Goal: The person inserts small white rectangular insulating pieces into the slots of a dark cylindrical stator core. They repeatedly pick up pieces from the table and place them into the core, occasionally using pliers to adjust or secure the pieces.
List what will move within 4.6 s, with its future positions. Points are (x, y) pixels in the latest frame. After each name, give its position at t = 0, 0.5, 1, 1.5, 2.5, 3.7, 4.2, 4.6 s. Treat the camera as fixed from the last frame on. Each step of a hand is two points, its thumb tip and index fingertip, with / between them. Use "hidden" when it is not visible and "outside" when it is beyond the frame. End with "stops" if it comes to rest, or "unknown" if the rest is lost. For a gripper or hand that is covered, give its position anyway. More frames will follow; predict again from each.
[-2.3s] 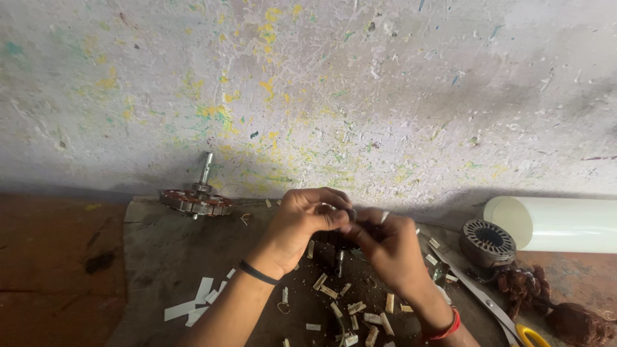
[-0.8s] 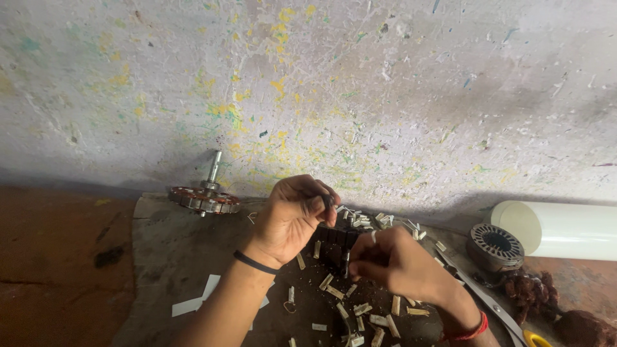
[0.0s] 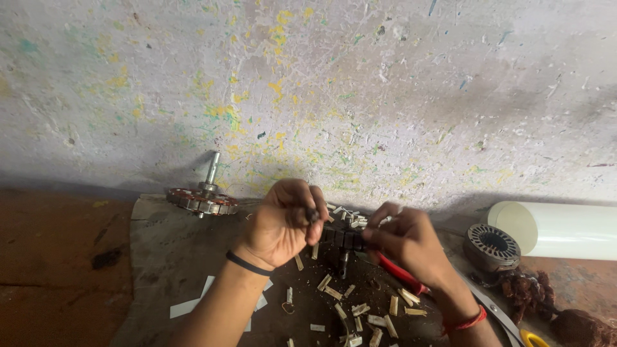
small dark coil of wire: (311, 214) (347, 197) (354, 207) (365, 221) (357, 218) (343, 216) (317, 185) (336, 225)
left hand: (301, 212)/(306, 205) (343, 202)/(345, 192) (355, 210)/(353, 202) (366, 225)/(364, 217) (355, 225)/(354, 214) (336, 214)/(336, 210) (310, 185)/(310, 184) (328, 222)/(329, 217)
right hand: (366, 232)/(367, 232) (377, 218)/(381, 201) (351, 232)/(351, 223) (374, 214)/(370, 212) (376, 217)/(376, 212) (340, 247)/(341, 232) (358, 256)/(341, 235) (359, 252)/(349, 232)

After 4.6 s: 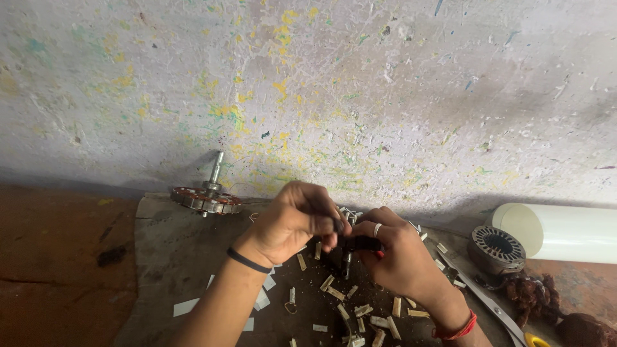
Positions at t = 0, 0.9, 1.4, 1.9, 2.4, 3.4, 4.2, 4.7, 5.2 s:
small dark coil of wire: (337, 226) (321, 191) (326, 187) (346, 192) (354, 210) (352, 210) (362, 224) (346, 228) (336, 216)
left hand: (330, 222)/(331, 218) (311, 192)/(312, 186) (320, 188)/(320, 184) (343, 195)/(342, 188) (354, 214)/(355, 207) (352, 214)/(350, 206) (357, 223)/(359, 219) (337, 227)/(341, 218) (325, 216)/(331, 208)
right hand: (360, 253)/(350, 233) (342, 249)/(341, 232) (382, 213)/(382, 213) (365, 230)/(363, 214) (374, 225)/(370, 220) (347, 244)/(348, 233) (366, 252)/(366, 236) (355, 238)/(352, 228) (368, 244)/(368, 243)

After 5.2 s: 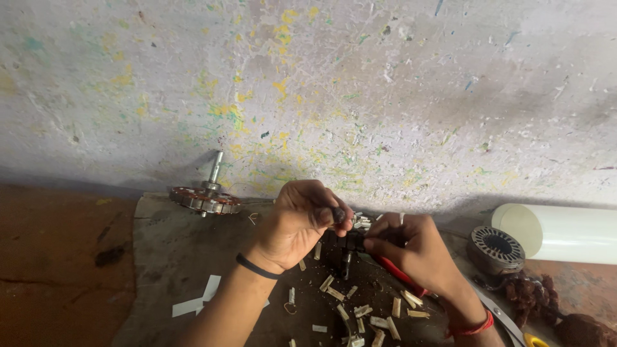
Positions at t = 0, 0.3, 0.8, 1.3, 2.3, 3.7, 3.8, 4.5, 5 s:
small dark coil of wire: (337, 215) (350, 220) (340, 214) (305, 275) (312, 283) (338, 183) (347, 191) (365, 212) (367, 218)
left hand: (326, 215)/(332, 208) (340, 220)/(343, 213) (330, 214)/(334, 208) (298, 262)/(300, 260) (300, 277)/(310, 268) (334, 190)/(335, 180) (344, 196)/(343, 186) (363, 216)/(365, 195) (367, 219)/(372, 207)
right hand: (368, 244)/(369, 242) (365, 268)/(365, 262) (344, 261)/(336, 257) (353, 238)/(359, 228) (367, 223)/(368, 220) (392, 212)/(390, 200) (367, 225)/(372, 198) (373, 222)/(368, 220) (373, 219)/(363, 227)

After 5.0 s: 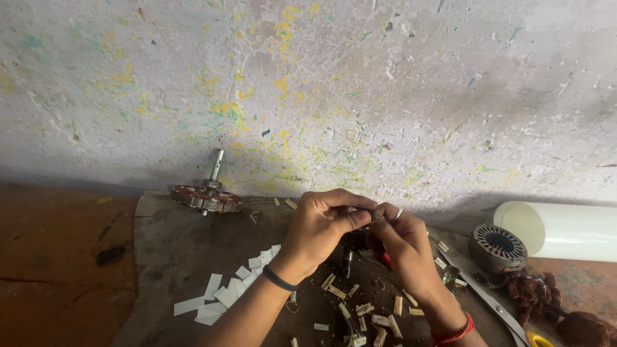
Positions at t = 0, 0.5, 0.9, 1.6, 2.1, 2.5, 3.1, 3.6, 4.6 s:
small dark coil of wire: (367, 216) (373, 222) (362, 212) (359, 205) (361, 208) (363, 217) (372, 220) (357, 207) (359, 220)
left hand: (367, 217)/(372, 205) (371, 225)/(373, 212) (362, 216)/(364, 207) (357, 208)/(357, 197) (361, 210)/(362, 199) (364, 220)/(369, 203) (368, 223)/(379, 207) (357, 208)/(360, 197) (355, 225)/(361, 215)
right hand: (374, 216)/(363, 225) (389, 206)/(385, 206) (378, 223)/(372, 219) (360, 232)/(356, 227) (370, 220)/(368, 206) (374, 220)/(369, 214) (382, 212)/(376, 213) (357, 236)/(355, 224) (370, 219)/(371, 211)

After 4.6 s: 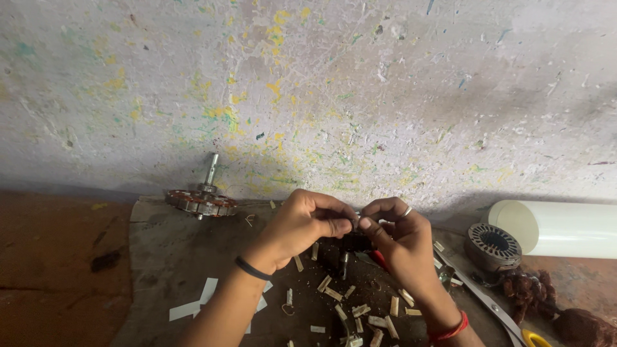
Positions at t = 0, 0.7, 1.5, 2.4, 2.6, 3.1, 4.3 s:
small dark coil of wire: (354, 224) (363, 245) (354, 221) (335, 198) (327, 190) (299, 264) (350, 215)
left hand: (349, 228)/(355, 219) (353, 245)/(361, 237) (346, 220)/(354, 212) (325, 200)/(332, 190) (320, 194)/(327, 183) (290, 255)/(297, 251) (345, 216)/(351, 208)
right hand: (365, 223)/(366, 214) (349, 271)/(350, 263) (380, 209)/(375, 208) (354, 238)/(351, 240) (339, 272)/(334, 264) (373, 211)/(375, 205) (366, 221)/(368, 231)

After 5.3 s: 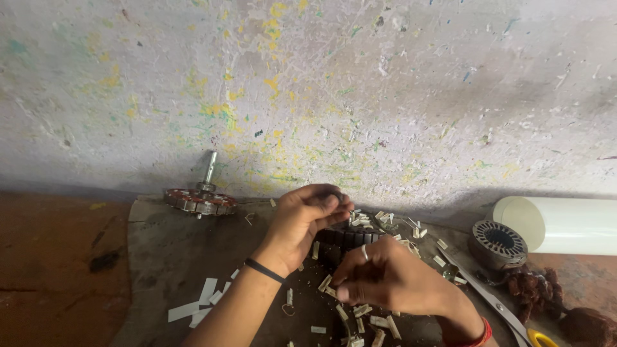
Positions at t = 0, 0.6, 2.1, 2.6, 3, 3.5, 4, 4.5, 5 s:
small dark coil of wire: (338, 198) (348, 197) (349, 207) (351, 211) (351, 205) (343, 243) (348, 211) (351, 208) (344, 215)
left hand: (335, 200)/(339, 193) (349, 203)/(351, 190) (351, 208)/(351, 200) (348, 213)/(351, 204) (348, 208)/(351, 195) (337, 246)/(347, 239) (340, 210)/(344, 202) (349, 210)/(355, 199) (342, 217)/(351, 207)
right hand: (339, 296)/(341, 291) (358, 225)/(369, 194) (350, 238)/(348, 229) (359, 231)/(356, 226) (343, 235)/(345, 224) (352, 249)/(347, 247) (366, 205)/(368, 198) (374, 215)/(375, 215) (359, 260)/(358, 261)

